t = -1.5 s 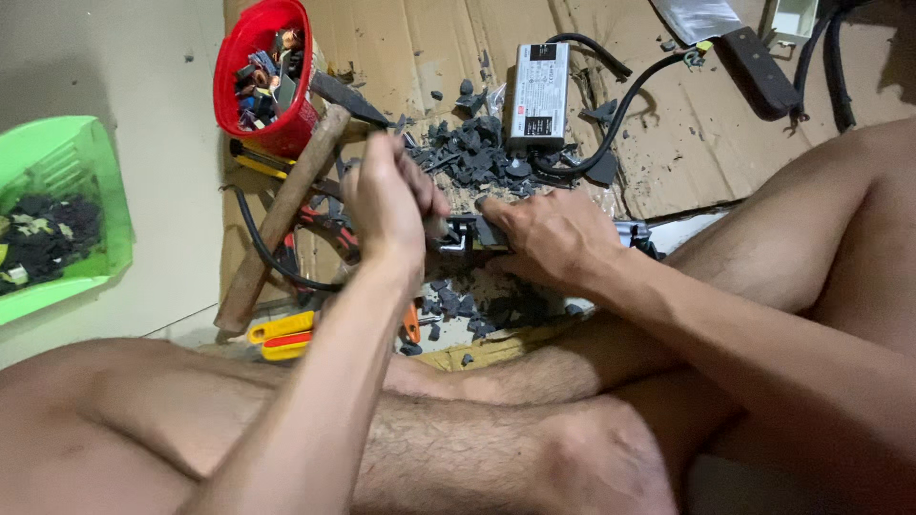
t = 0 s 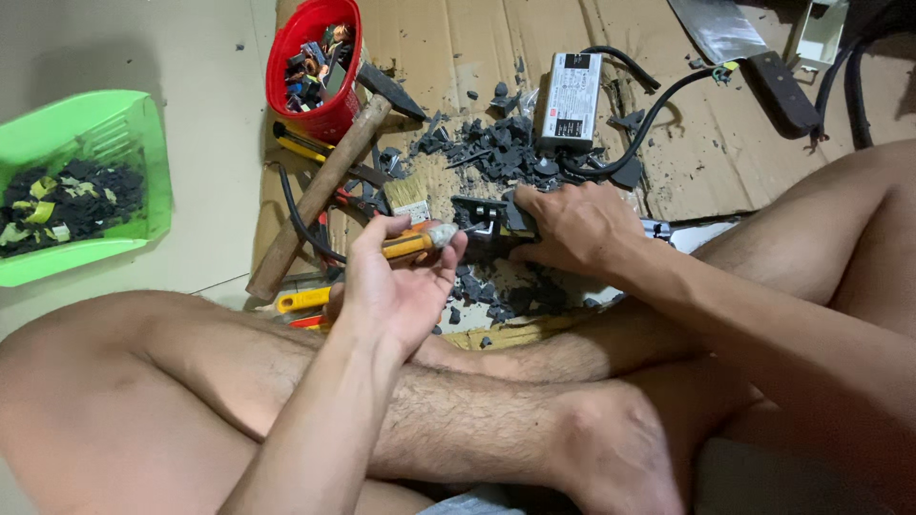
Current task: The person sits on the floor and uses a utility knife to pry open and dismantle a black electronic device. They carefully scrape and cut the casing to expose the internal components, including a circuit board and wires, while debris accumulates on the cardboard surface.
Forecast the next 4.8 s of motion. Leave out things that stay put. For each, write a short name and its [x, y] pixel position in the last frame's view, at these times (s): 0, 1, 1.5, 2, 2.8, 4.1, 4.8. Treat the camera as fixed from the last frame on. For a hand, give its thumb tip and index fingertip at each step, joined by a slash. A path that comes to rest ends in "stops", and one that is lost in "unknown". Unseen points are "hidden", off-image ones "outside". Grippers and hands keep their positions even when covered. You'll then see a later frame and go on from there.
flathead screwdriver with orange and clear handle: [415, 243] [462, 224] [468, 207] [463, 210] [454, 214] [452, 239] [439, 229]
left hand: [408, 218]/[428, 226] [451, 221]/[457, 224] [466, 201]/[470, 198] [480, 229]/[462, 233] [441, 223]/[431, 245] [448, 245]/[441, 260] [436, 239]/[441, 240]

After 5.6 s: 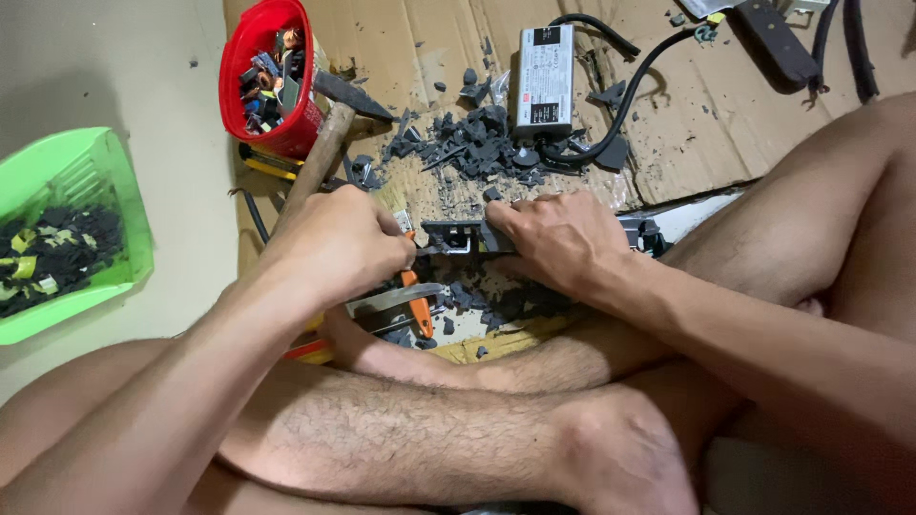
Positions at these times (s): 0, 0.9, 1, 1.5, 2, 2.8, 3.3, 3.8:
flathead screwdriver with orange and clear handle: [417, 252] [411, 255] [411, 255] [408, 256] [411, 265] [417, 273] [409, 278] [407, 272]
left hand: [405, 252]/[407, 256] [420, 258]/[413, 262] [419, 263]/[413, 262] [404, 263]/[409, 264] [410, 269]/[408, 268] [416, 274]/[423, 270] [401, 262]/[405, 295] [397, 247]/[397, 288]
right hand: [493, 257]/[493, 218] [505, 261]/[506, 228] [507, 264]/[508, 232] [512, 264]/[503, 224] [507, 264]/[504, 228] [502, 261]/[499, 228] [503, 268]/[504, 225] [507, 260]/[503, 225]

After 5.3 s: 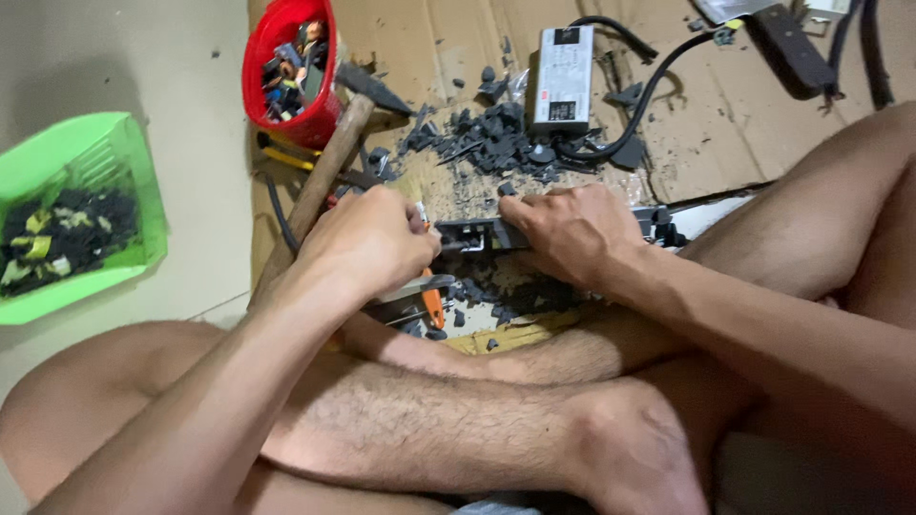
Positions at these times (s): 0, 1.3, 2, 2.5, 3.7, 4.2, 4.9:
flathead screwdriver with orange and clear handle: [441, 248] [423, 262] [435, 254] hidden hidden [434, 246] [425, 262]
left hand: [427, 238]/[423, 254] [420, 269]/[416, 279] [429, 261]/[416, 270] [448, 266]/[436, 262] [456, 245]/[467, 258] [436, 270]/[435, 264] [436, 277]/[443, 267]

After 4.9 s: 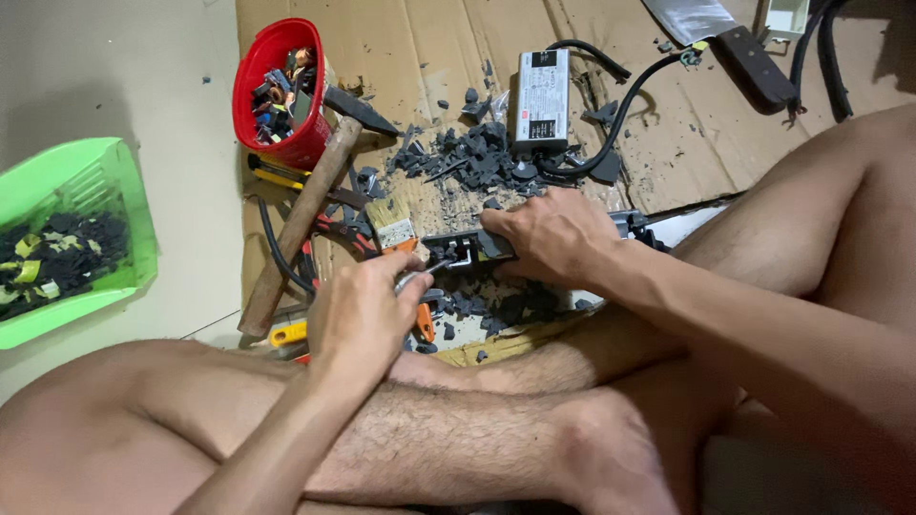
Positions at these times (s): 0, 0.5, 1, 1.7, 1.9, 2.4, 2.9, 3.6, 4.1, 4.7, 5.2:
black power supply unit with cables: [524, 240] [522, 232] [529, 234] [528, 233] [527, 243] [522, 254] [523, 245] [510, 209] [509, 207] [519, 229] [528, 220]
flathead screwdriver with orange and clear handle: [412, 278] [394, 275] [390, 263] [385, 248] [398, 277] [406, 278] [372, 282] [372, 274] [373, 277] [366, 265] [407, 283]
left hand: [423, 292]/[430, 282] [401, 279]/[402, 284] [418, 279]/[417, 272] [395, 251]/[390, 244] [400, 281]/[408, 273] [415, 285]/[418, 285] [381, 288]/[388, 278] [375, 278]/[377, 270] [379, 289]/[380, 270] [368, 266]/[373, 255] [403, 290]/[411, 287]
right hand: [506, 272]/[494, 228] [497, 276]/[493, 219] [495, 227]/[488, 203] [498, 279]/[506, 222] [503, 251]/[496, 221] [493, 270]/[496, 241] [502, 310]/[508, 239] [493, 256]/[496, 176] [490, 236]/[503, 199] [498, 257]/[507, 200] [510, 252]/[515, 188]

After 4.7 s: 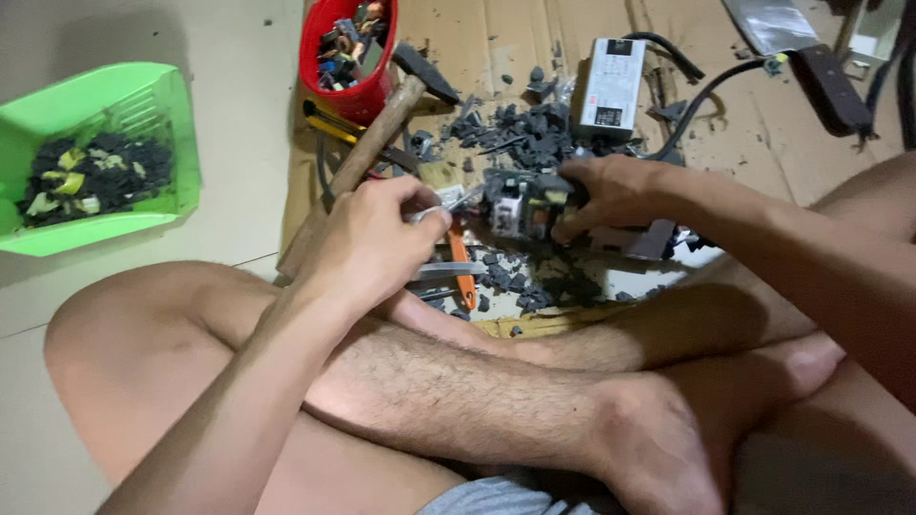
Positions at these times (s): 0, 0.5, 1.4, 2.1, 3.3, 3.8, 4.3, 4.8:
flathead screwdriver with orange and clear handle: [434, 215] [462, 243] [436, 225] [450, 233] [468, 233] [454, 244] hidden hidden
left hand: [438, 214]/[439, 207] [459, 248]/[463, 249] [436, 240]/[441, 227] [447, 236]/[455, 220] [460, 258]/[459, 261] [449, 251]/[459, 240] [464, 259]/[474, 263] [476, 254]/[489, 258]
right hand: [549, 235]/[561, 182] [559, 233]/[574, 171] [563, 235]/[576, 150] [586, 238]/[591, 169] [540, 265]/[573, 197] [540, 272]/[573, 197] [541, 269]/[573, 196] [542, 270]/[578, 202]

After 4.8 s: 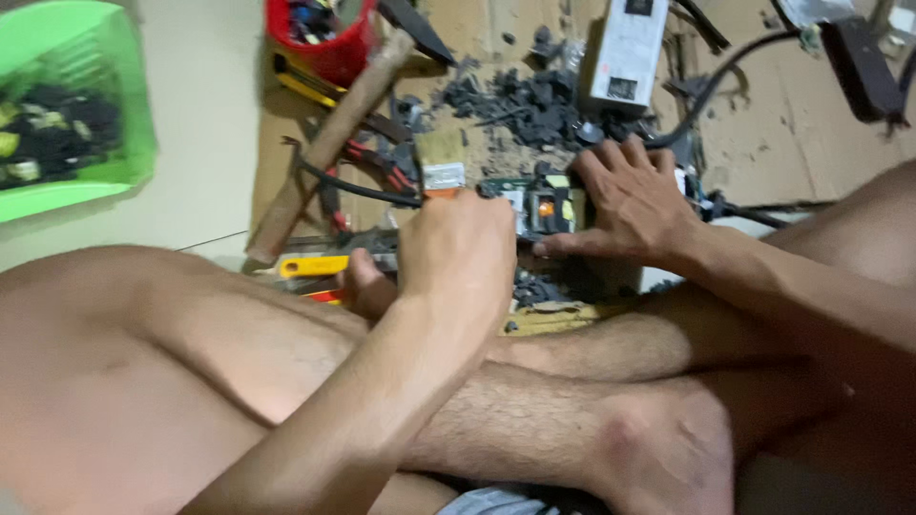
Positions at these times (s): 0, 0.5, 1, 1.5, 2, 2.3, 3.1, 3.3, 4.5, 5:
left hand: [471, 241]/[484, 244] [522, 249]/[514, 251] [456, 256]/[450, 255] [459, 252]/[458, 256] [458, 247]/[453, 259] [455, 249]/[457, 258] [460, 246]/[456, 256] [460, 247]/[455, 260] [440, 267]/[439, 267] [454, 262]/[454, 268]
right hand: [539, 256]/[581, 181] [553, 250]/[581, 173] [540, 247]/[583, 181] [536, 249]/[580, 175] [537, 254]/[577, 173] [537, 253]/[577, 173] [535, 248]/[578, 171] [536, 252]/[578, 174] [542, 250]/[578, 171] [507, 243]/[545, 170]

